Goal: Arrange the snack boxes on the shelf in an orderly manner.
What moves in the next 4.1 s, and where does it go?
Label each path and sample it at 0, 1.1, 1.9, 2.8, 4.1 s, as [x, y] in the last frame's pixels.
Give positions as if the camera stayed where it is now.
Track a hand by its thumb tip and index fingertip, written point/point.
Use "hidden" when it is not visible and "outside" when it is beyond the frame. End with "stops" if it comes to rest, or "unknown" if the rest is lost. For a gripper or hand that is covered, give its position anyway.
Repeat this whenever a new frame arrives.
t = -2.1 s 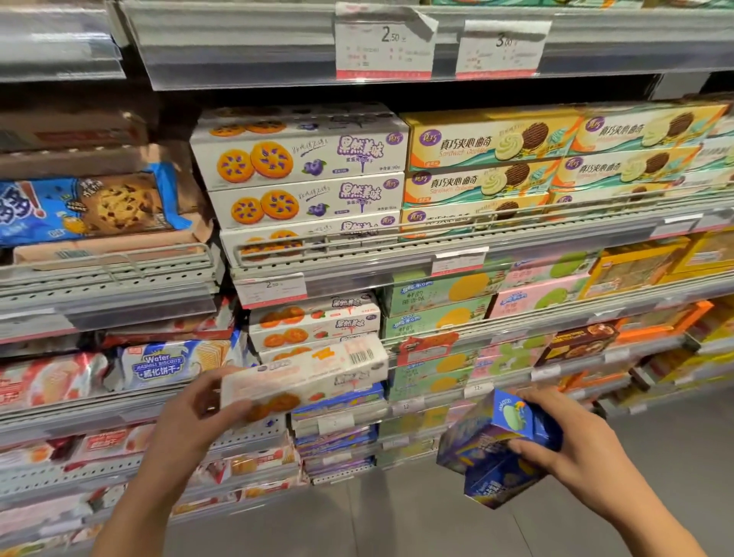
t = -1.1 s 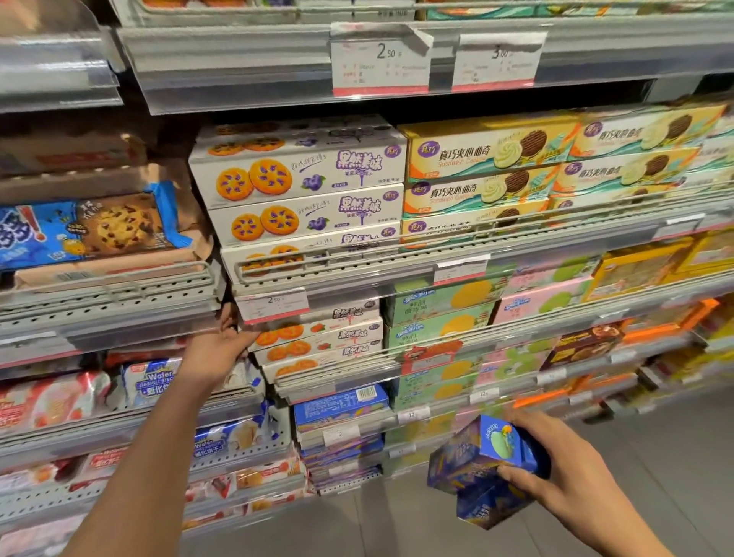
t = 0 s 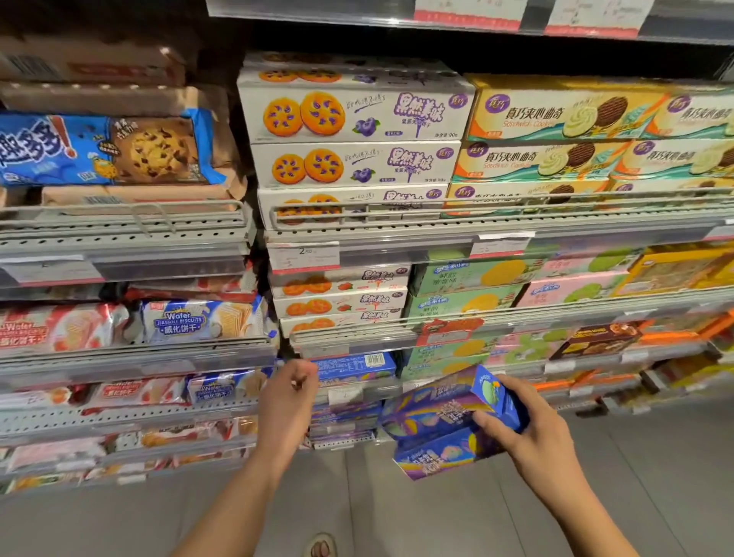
blue and purple macaron biscuit box: [442, 403] [401, 390] [378, 442] [347, 369] [346, 367]
blue and purple macaron biscuit box: [455, 448] [414, 431] [450, 467] [511, 432] [396, 427]
left hand: [312, 376]/[322, 375] [345, 398]/[330, 373] [363, 433]/[369, 399] [315, 380]/[306, 370] [341, 418]/[334, 413]
right hand: [476, 419]/[489, 385] [440, 384]/[446, 371] [441, 431]/[451, 376] [573, 423]/[575, 426] [433, 402]/[457, 386]

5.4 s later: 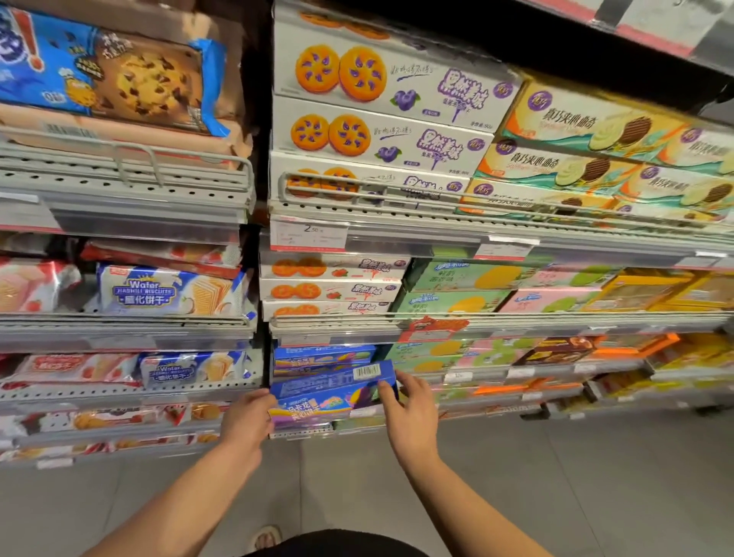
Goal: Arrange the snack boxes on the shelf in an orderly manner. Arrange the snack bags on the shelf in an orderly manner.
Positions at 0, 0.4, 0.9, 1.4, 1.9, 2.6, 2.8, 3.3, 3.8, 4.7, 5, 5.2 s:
blue and purple macaron biscuit box: [333, 394] [321, 366] [321, 350] [320, 351] [304, 354] stops
red and white wafer pack: [161, 254] [161, 254] [161, 254] [161, 254] [161, 254] [161, 254] [161, 254] [161, 254] [161, 254] [156, 257] [178, 259] [172, 257]
left hand: [275, 403]/[274, 392] [264, 380]/[264, 361] [275, 365]/[274, 342] [288, 361]/[281, 338] [284, 370]/[273, 341] [200, 391]/[212, 364] [179, 407]/[187, 375] [1, 264]/outside outside outside outside outside
right hand: [382, 381]/[382, 378] [364, 382]/[367, 361] [358, 371]/[371, 348] [356, 354]/[362, 346] [363, 377]/[355, 370] [329, 362]/[341, 311] [334, 361]/[340, 309] [327, 363]/[341, 308] [286, 351]/[320, 316] [157, 260]/[199, 261] [192, 285]/[213, 256] [227, 304]/[219, 284]

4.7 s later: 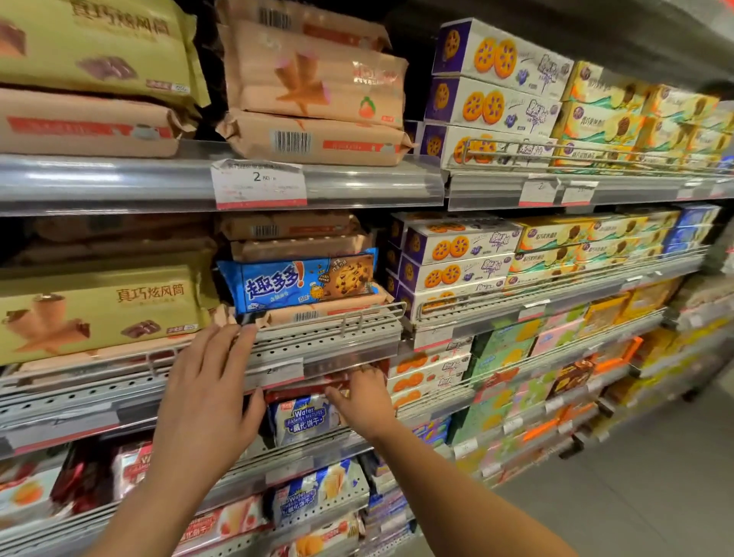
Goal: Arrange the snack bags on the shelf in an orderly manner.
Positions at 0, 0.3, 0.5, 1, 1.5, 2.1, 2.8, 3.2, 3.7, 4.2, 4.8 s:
red and white wafer pack: [310, 388] [315, 387] [308, 388] [335, 409] [237, 535] outside outside [146, 471] [191, 432] [197, 427] [153, 445]
blue and white wafer pack: hidden hidden hidden hidden [172, 423] [167, 420] [206, 434] [326, 460] [378, 470] [373, 472] [362, 470]
left hand: [256, 390]/[246, 333] [255, 389]/[247, 330] [257, 390]/[248, 331] [260, 402]/[259, 358] [166, 544]/[176, 548] outside outside [46, 502]/[41, 489] [126, 440]/[131, 469] [185, 445]/[198, 409] [251, 458]/[259, 425]
right hand: [329, 387]/[346, 380] [343, 401]/[347, 375] [365, 409]/[357, 395] [377, 423]/[374, 411] [298, 528]/[289, 521] [219, 411]/[227, 426] [260, 410]/[266, 406] [378, 433]/[374, 439] [425, 448]/[421, 450] [421, 443]/[419, 450] [410, 445]/[408, 452]

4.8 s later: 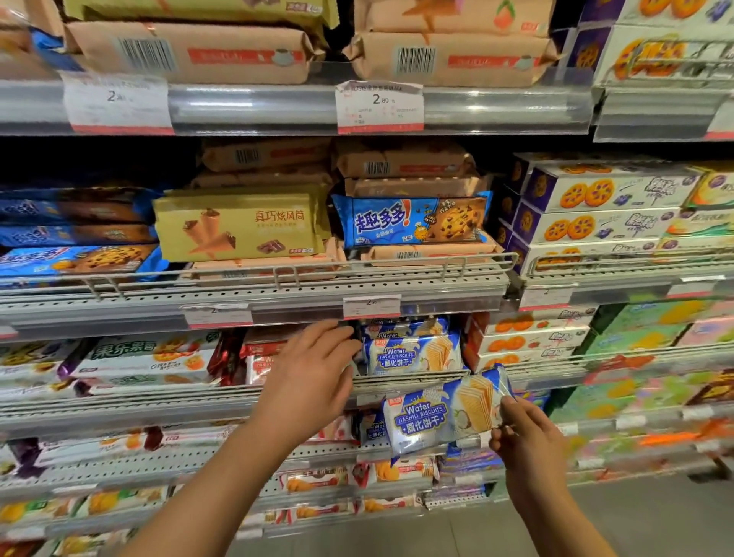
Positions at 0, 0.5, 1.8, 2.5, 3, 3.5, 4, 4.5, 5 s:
red and white wafer pack: [275, 345] [300, 338] stops
blue and white wafer pack: [447, 411] [422, 336] [407, 351] stops
blue chocolate chip cookie pack: [413, 219] [413, 219] [412, 217] [429, 238] [363, 150] [229, 86] [177, 72] outside outside
peach-colored cone snack pack: [23, 14] [23, 14] [23, 14] [23, 14] [23, 14] [23, 14] outside outside outside
left hand: [349, 371]/[357, 346] [306, 338]/[279, 272] [302, 357]/[283, 289] [282, 343]/[280, 302] [219, 276]/[235, 266] outside outside outside outside
right hand: [501, 401]/[499, 407] [466, 343]/[466, 341] [400, 228]/[411, 198] [424, 253]/[422, 230] [368, 144]/[362, 102] [183, 60]/[177, 15] [67, 32]/outside outside outside

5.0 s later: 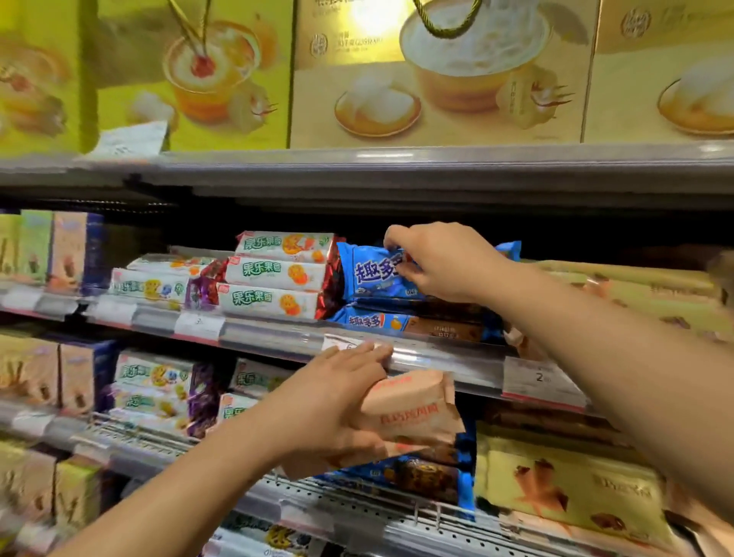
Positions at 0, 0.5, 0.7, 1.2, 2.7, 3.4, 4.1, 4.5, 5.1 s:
peach-colored cone snack pack: [361, 425] [371, 421] [372, 423] [562, 527] outside outside outside hidden hidden
left hand: [387, 447]/[392, 376] [384, 446]/[390, 381] [395, 457]/[393, 391] [562, 554]/[528, 455] outside outside/[389, 506] [290, 518]/[293, 461] [290, 520]/[293, 467] [206, 481]/[225, 440]
right hand: [395, 262]/[389, 241] [420, 302]/[416, 283] [447, 400]/[447, 363] outside/[698, 530] outside outside outside/[542, 541] [392, 541]/[390, 495] [269, 402]/[289, 372]

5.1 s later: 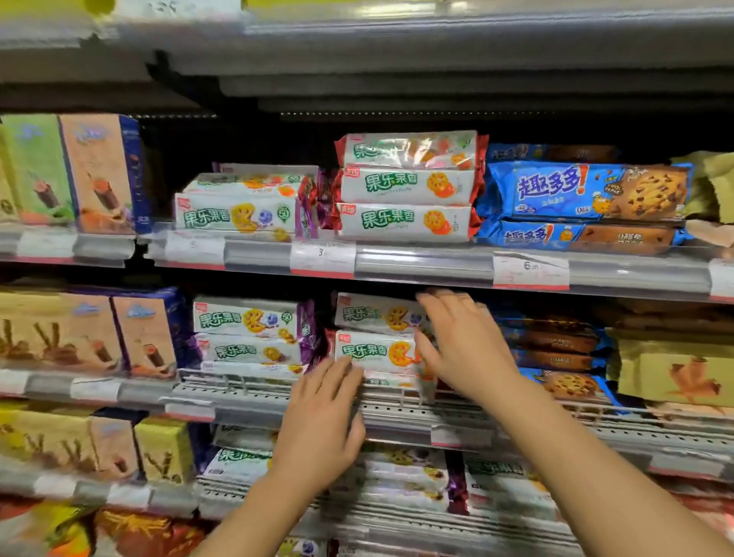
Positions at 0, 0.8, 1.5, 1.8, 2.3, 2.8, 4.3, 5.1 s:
white and purple fruit cookie pack: [388, 314] [381, 319] [396, 253] [403, 247] [396, 248] [396, 247] [246, 184] [238, 178]
white and red fruit cookie pack: [249, 185] [249, 185] [249, 185] [260, 189] [268, 194] [264, 159] [271, 318] [281, 351]
left hand: [358, 420]/[356, 378] [336, 429]/[343, 388] [322, 356]/[329, 353] [250, 193]/[256, 173] [282, 195]/[275, 182] [255, 186]/[263, 130] [252, 327]/[230, 306] [272, 371]/[264, 338]
right hand: [418, 335]/[423, 302] [406, 323]/[410, 315] [412, 261]/[421, 240] [426, 253]/[426, 238] [426, 249]/[428, 236] [426, 247]/[428, 235] [256, 184]/[265, 169] [298, 368]/[304, 328]

